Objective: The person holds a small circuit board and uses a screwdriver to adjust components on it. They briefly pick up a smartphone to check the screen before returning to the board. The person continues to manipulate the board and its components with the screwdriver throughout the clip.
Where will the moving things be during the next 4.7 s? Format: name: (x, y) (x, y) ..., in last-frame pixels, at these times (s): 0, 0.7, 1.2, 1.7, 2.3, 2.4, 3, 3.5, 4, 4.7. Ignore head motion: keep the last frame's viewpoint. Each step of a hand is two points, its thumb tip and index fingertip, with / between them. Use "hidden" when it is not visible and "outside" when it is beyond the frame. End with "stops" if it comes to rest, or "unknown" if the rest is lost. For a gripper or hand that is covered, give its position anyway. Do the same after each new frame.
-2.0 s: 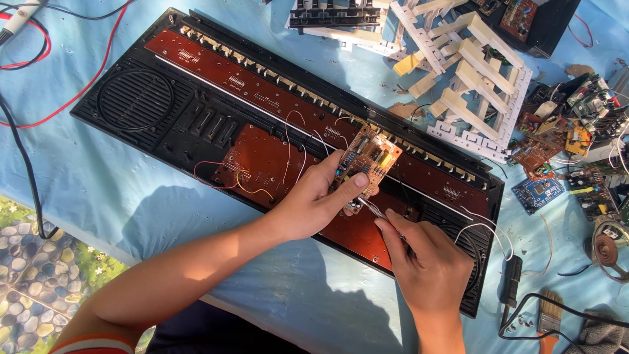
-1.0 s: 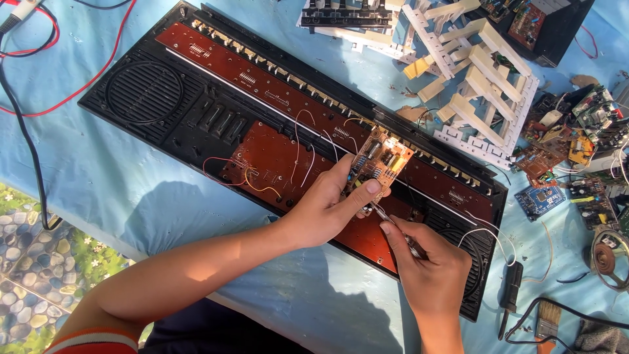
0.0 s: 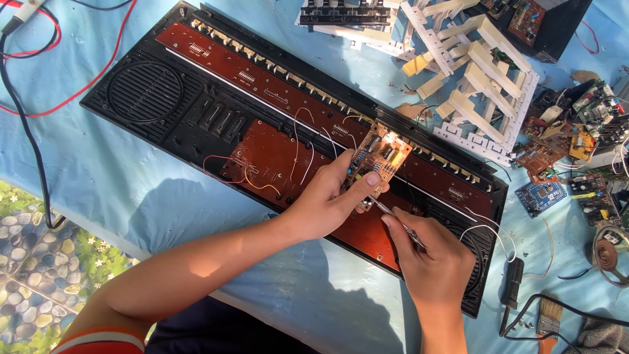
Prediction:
thin metal screwdriver: (397, 221) (392, 220) (390, 215) (391, 217) (391, 217) (387, 217) (389, 217) (397, 226) (383, 213) (384, 217)
left hand: (374, 178)/(380, 168) (376, 185)/(375, 179) (373, 179)/(377, 172) (375, 180)/(379, 173) (374, 182)/(377, 178) (374, 182)/(375, 180) (376, 181)/(379, 177) (374, 183)/(380, 176) (371, 175)/(373, 172) (374, 182)/(381, 169)

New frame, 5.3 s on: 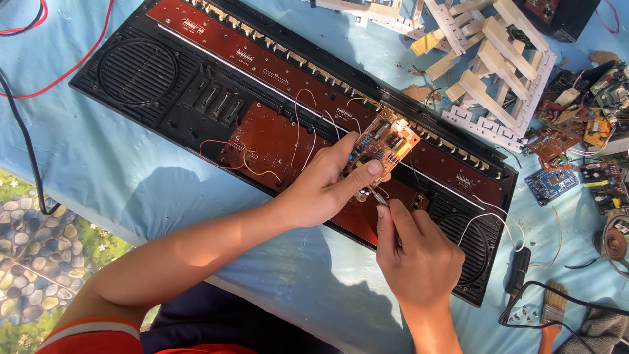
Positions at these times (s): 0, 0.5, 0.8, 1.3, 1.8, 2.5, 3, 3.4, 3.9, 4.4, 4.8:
small brown circuit board with yellow components: (383, 147) (388, 152) (383, 147) (389, 153) (387, 151) (386, 142) (388, 149) (389, 149) (412, 155) (392, 128) (372, 140)
thin metal screwdriver: (384, 204) (390, 211) (388, 200) (392, 212) (396, 207) (386, 197) (387, 198) (392, 195) (399, 192) (436, 186) (390, 201)
left hand: (378, 165)/(381, 158) (382, 170)/(386, 161) (379, 160)/(384, 153) (386, 170)/(387, 163) (379, 161)/(385, 158) (384, 164)/(388, 151) (387, 168)/(389, 150) (391, 170)/(394, 152) (409, 187)/(403, 148) (396, 166)/(395, 136) (364, 145)/(374, 139)
right hand: (384, 208)/(391, 202) (388, 211)/(389, 206) (385, 206)/(395, 199) (389, 213)/(392, 208) (397, 210)/(398, 206) (389, 209)/(393, 195) (389, 211)/(394, 198) (396, 207)/(399, 200) (400, 207)/(399, 212) (439, 202)/(432, 203) (395, 211)/(394, 201)

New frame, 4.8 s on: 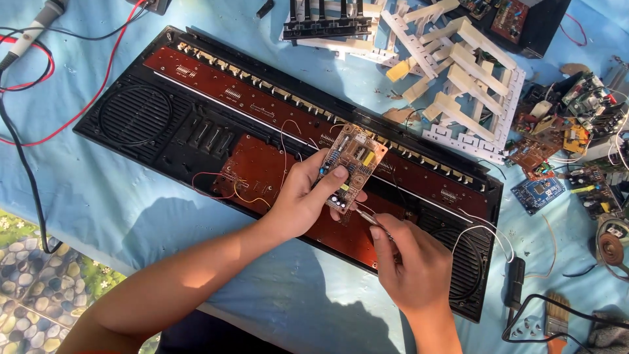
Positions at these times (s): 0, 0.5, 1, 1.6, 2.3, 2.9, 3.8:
small brown circuit board with yellow components: (352, 165) (354, 170) (349, 173) (355, 178) (349, 173) (352, 172) (358, 180)
thin metal screwdriver: (374, 221) (370, 214) (365, 217) (371, 222) (362, 219) (364, 218) (366, 225)
left hand: (344, 170)/(355, 163) (351, 180)/(358, 167) (348, 180)/(355, 174) (353, 188)/(357, 183) (346, 179)/(355, 177) (347, 180)/(358, 170) (354, 190)/(360, 184)
right hand: (380, 231)/(379, 221) (376, 224)/(377, 216) (367, 228)/(374, 219) (373, 230)/(374, 223) (367, 226)/(372, 223) (369, 222)/(372, 217) (371, 232)/(369, 225)

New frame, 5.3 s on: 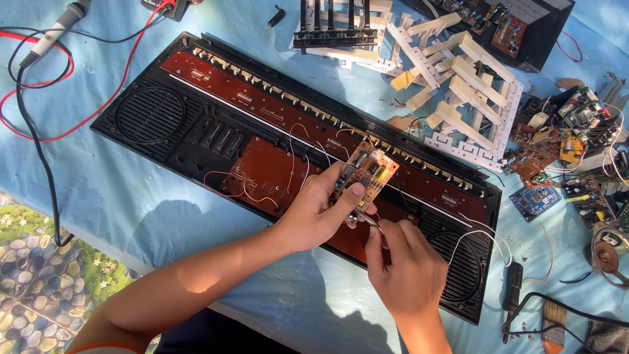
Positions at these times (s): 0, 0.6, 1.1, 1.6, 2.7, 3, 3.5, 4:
small brown circuit board with yellow components: (365, 178) (370, 185) (371, 188) (372, 186) (373, 189) (373, 191) (372, 187) (376, 193)
thin metal screwdriver: (375, 224) (372, 227) (373, 228) (378, 229) (379, 233) (380, 235) (379, 231) (383, 237)
left hand: (363, 187)/(370, 179) (365, 194)/(371, 188) (367, 197)/(371, 193) (366, 194)/(376, 185) (369, 197)/(378, 189) (370, 198)/(377, 191) (368, 193)/(375, 192) (372, 200)/(377, 198)
right hand: (377, 228)/(380, 226) (376, 234)/(383, 242) (376, 235)/(383, 245) (379, 231)/(384, 235) (379, 237)/(384, 250) (379, 237)/(383, 251) (379, 232)/(384, 239) (384, 240)/(388, 256)

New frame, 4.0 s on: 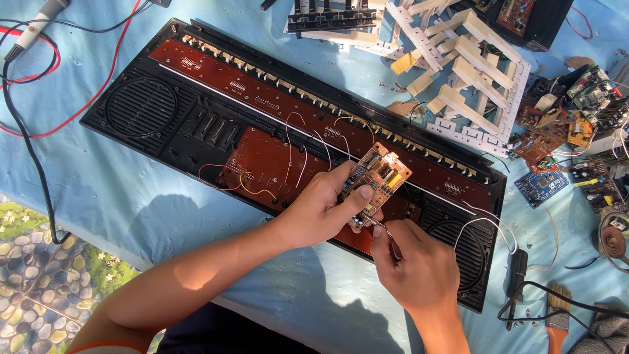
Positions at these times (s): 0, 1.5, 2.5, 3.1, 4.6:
small brown circuit board with yellow components: (375, 182) (375, 181) (386, 229) (428, 224) (391, 182)
thin metal screwdriver: (383, 227) (391, 229) (422, 253) (457, 244) (410, 258)
left hand: (371, 190)/(376, 187) (368, 189)/(376, 187) (373, 212)/(386, 215) (394, 265)/(414, 216) (380, 230)/(384, 193)
right hand: (385, 230)/(389, 246) (389, 230)/(390, 246) (366, 263)/(392, 197) (432, 231)/(428, 194) (381, 229)/(389, 214)

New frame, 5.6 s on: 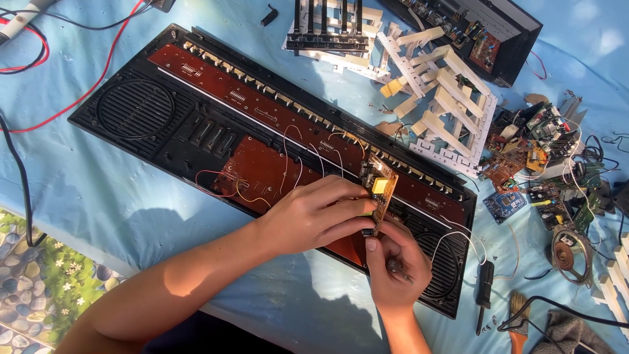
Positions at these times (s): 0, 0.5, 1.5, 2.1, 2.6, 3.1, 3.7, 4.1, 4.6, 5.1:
small brown circuit board with yellow components: (379, 193) (383, 189) (402, 239) (407, 251) (416, 254) (412, 249) (407, 254) (401, 246) (392, 244) (393, 246)
thin metal screwdriver: (399, 269) (399, 269) hidden hidden (422, 295) (407, 294) (396, 299) (387, 285) (381, 283) (379, 289)
left hand: (369, 225)/(372, 208) (365, 214)/(368, 213) (374, 238)/(372, 258) (381, 261)/(390, 275) (375, 242)/(371, 244) (371, 218)/(371, 227) (367, 234)/(369, 232) (363, 223)/(362, 221) (359, 224)/(356, 223) (362, 227)/(355, 227)
right hand: (374, 241)/(380, 226) (370, 236)/(377, 220) (393, 255)/(391, 214) (398, 267)/(389, 225) (385, 274)/(426, 226) (370, 258)/(426, 232) (377, 269)/(425, 241) (368, 259)/(419, 232) (360, 251)/(408, 226) (357, 255)/(407, 231)

